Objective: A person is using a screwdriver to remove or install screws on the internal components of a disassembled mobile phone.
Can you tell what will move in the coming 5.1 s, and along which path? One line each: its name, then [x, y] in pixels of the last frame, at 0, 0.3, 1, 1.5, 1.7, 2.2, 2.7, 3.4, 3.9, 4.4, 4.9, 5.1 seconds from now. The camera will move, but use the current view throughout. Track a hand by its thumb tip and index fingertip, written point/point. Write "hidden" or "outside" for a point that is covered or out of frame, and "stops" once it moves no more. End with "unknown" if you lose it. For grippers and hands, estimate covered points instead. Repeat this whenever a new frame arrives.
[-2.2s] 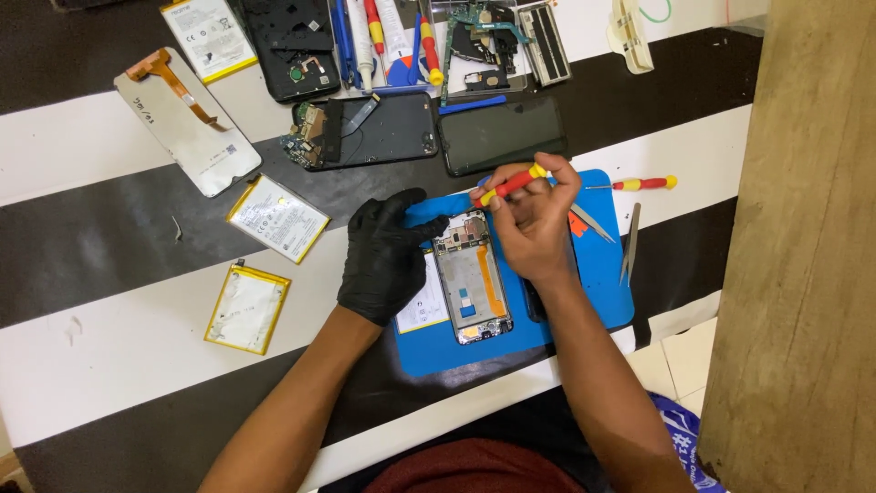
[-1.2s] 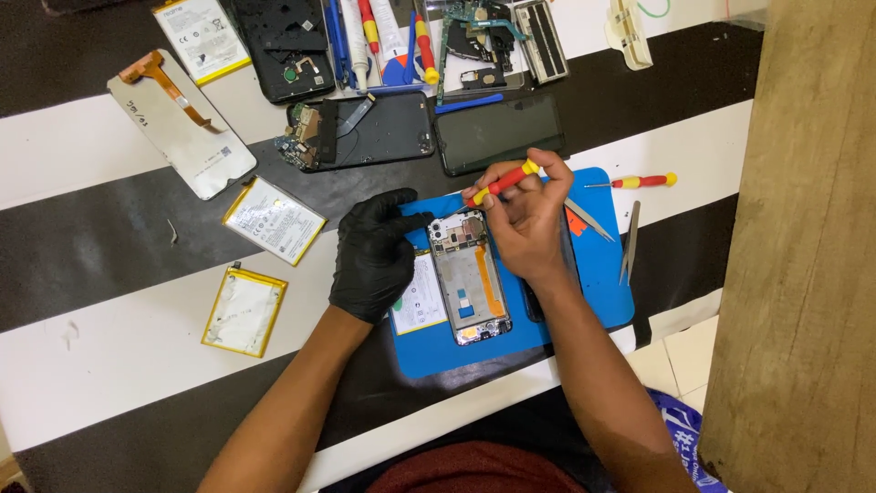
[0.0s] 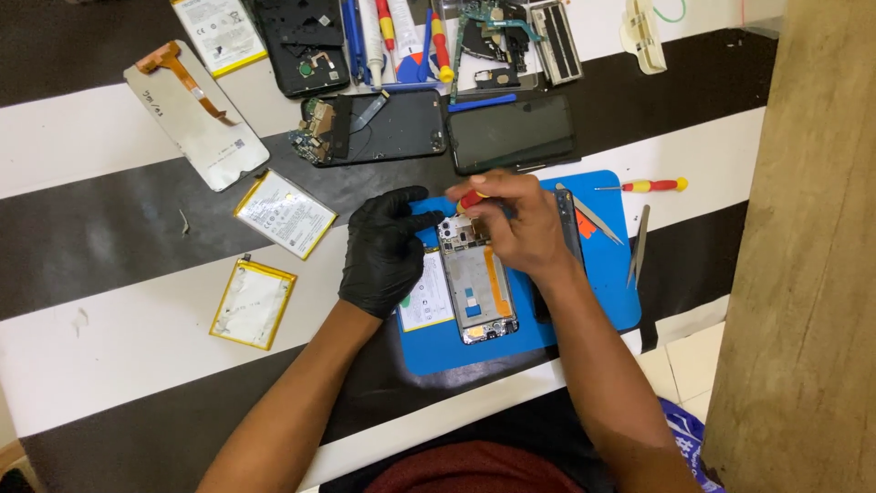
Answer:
red and yellow screwdriver: [471, 200] [466, 202] [470, 189] [474, 191] [470, 191] [472, 188] [468, 189] [457, 194] [462, 199] [459, 207] [642, 242] [622, 249]
right hand: [467, 204]/[472, 183] [454, 209]/[460, 178] [467, 198]/[476, 159] [471, 205]/[488, 170] [462, 203]/[473, 166] [462, 207]/[480, 166] [461, 209]/[477, 164] [453, 204]/[451, 167] [451, 204]/[461, 176] [454, 209]/[464, 185] [622, 243]/[704, 222] [601, 250]/[679, 230]

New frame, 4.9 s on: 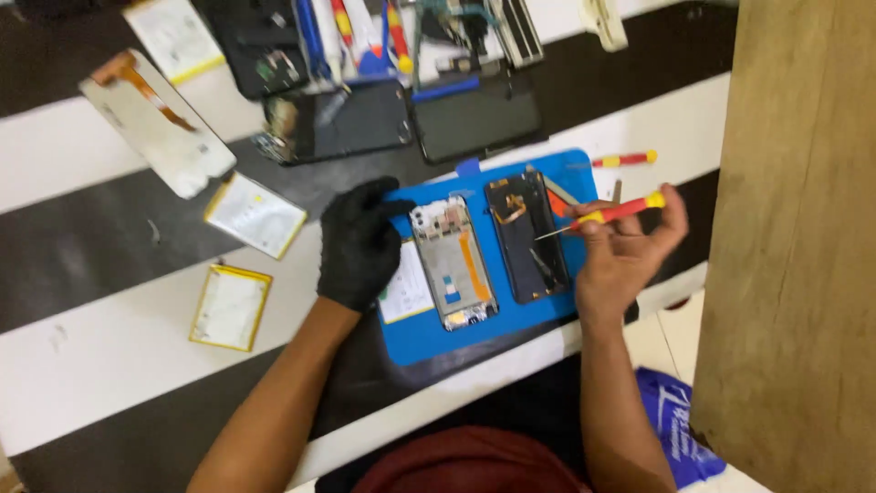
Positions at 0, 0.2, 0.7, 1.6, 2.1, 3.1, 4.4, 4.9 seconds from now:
red and yellow screwdriver: [610, 214] [593, 223] [579, 211] [544, 165] [561, 169] [504, 168] [493, 169] [444, 187]
right hand: [591, 216]/[669, 189] [573, 225]/[646, 200] [561, 216]/[628, 188] [525, 173]/[591, 132] [547, 174]/[611, 137] [489, 178]/[542, 133] [475, 183]/[526, 135] [439, 195]/[432, 168]

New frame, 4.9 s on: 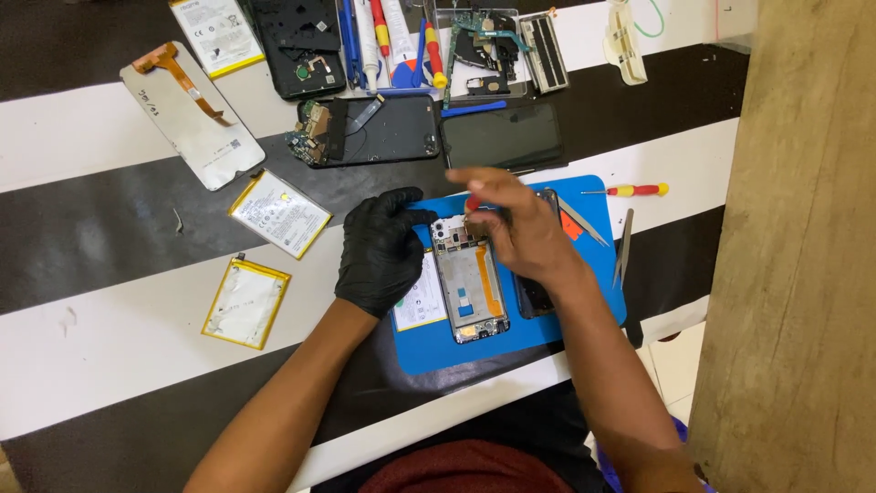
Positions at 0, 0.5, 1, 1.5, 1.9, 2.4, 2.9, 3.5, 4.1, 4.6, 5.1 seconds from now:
red and yellow screwdriver: [474, 204] [480, 198] [491, 187] [473, 200] [477, 194] [485, 193] [485, 193] [484, 192] [467, 199] [625, 175] [674, 164]
right hand: [467, 211]/[466, 185] [467, 213]/[486, 180] [485, 198]/[499, 159] [463, 213]/[473, 183] [465, 211]/[482, 173] [476, 209]/[496, 170] [478, 204]/[496, 166] [476, 211]/[493, 176] [463, 202]/[451, 183] [625, 171]/[686, 144] [658, 176]/[676, 145]

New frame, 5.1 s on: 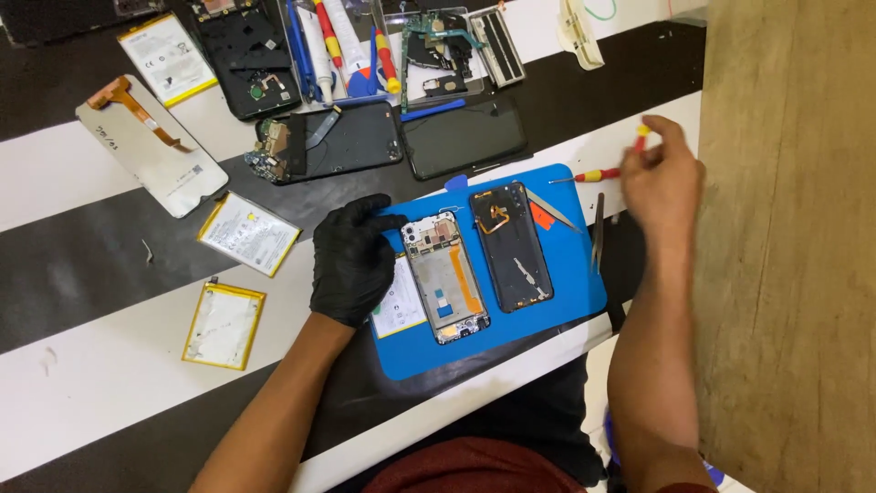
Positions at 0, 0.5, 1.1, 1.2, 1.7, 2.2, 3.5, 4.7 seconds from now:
red and yellow screwdriver: [638, 145] [596, 185] [528, 189] [477, 199] [358, 166] [368, 168] [481, 214] [438, 208]
red and yellow screwdriver: [600, 175] [573, 167] [540, 157] [530, 155] [480, 147] [457, 127] [445, 177] [445, 177]
left hand: [382, 242]/[408, 220] [380, 238]/[407, 219] [405, 238]/[404, 206] [423, 255]/[421, 217] [356, 211]/[345, 177] [358, 208]/[353, 180] [408, 227]/[412, 207] [414, 234]/[416, 222]
right hand: [624, 158]/[638, 126] [607, 187]/[600, 176] [569, 200]/[533, 182] [475, 185]/[481, 194] [481, 165]/[474, 146] [487, 121]/[457, 108] [467, 218]/[504, 193] [450, 207]/[439, 187]

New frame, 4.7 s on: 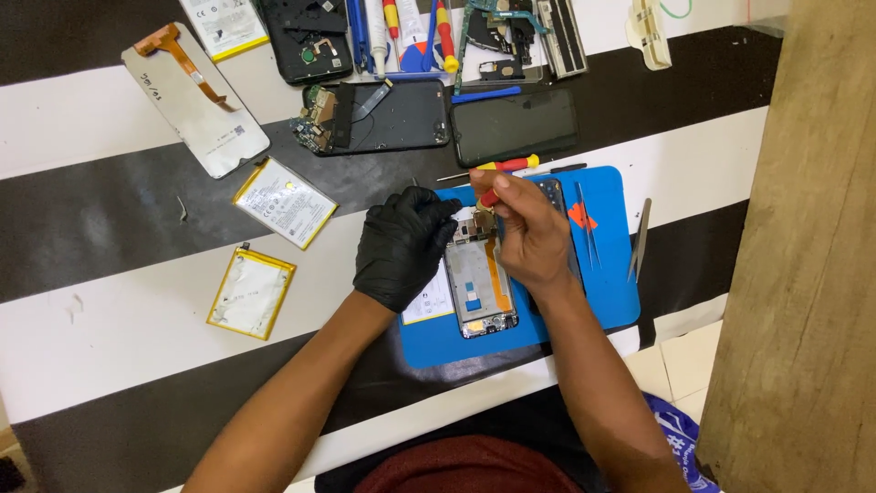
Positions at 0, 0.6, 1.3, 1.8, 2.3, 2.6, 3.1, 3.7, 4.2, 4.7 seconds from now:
left hand: [451, 222]/[455, 210] [450, 223]/[455, 211] [450, 223]/[455, 211] [440, 216]/[450, 200] [476, 189]/[478, 160] [498, 212]/[495, 157] [490, 201]/[496, 156] [486, 207]/[489, 141] [417, 150]/[411, 94] [364, 108]/[360, 72]
right hand: [500, 199]/[494, 176] [497, 195]/[486, 187] [479, 204]/[470, 185] [487, 197]/[493, 171] [505, 194]/[505, 167] [500, 190]/[495, 164] [488, 193]/[488, 171] [476, 198]/[489, 168] [489, 198]/[503, 167] [499, 193]/[502, 165]

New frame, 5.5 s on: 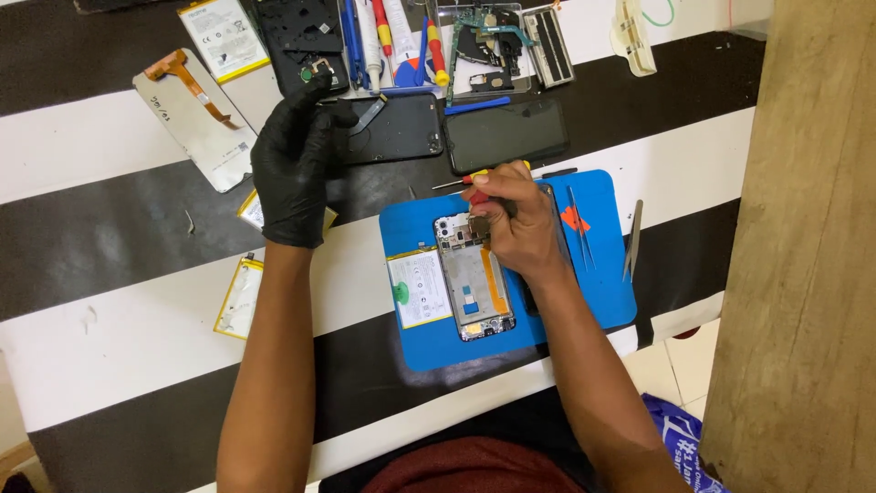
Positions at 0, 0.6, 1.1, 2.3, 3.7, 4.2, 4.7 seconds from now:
red and yellow screwdriver: [478, 197] [473, 194] [461, 200] [445, 209] [448, 209] [551, 166] [529, 171]
left hand: [326, 115]/[323, 81] [325, 116]/[324, 85] [326, 117]/[325, 84] [326, 116]/[325, 86] [319, 109]/[316, 73] [319, 117]/[317, 81] [460, 190]/[466, 165]
right hand: [478, 199]/[480, 186] [472, 201]/[483, 177] [460, 209]/[470, 184] [449, 216]/[445, 195] [452, 211]/[453, 193] [544, 163]/[596, 135] [529, 172]/[579, 149]

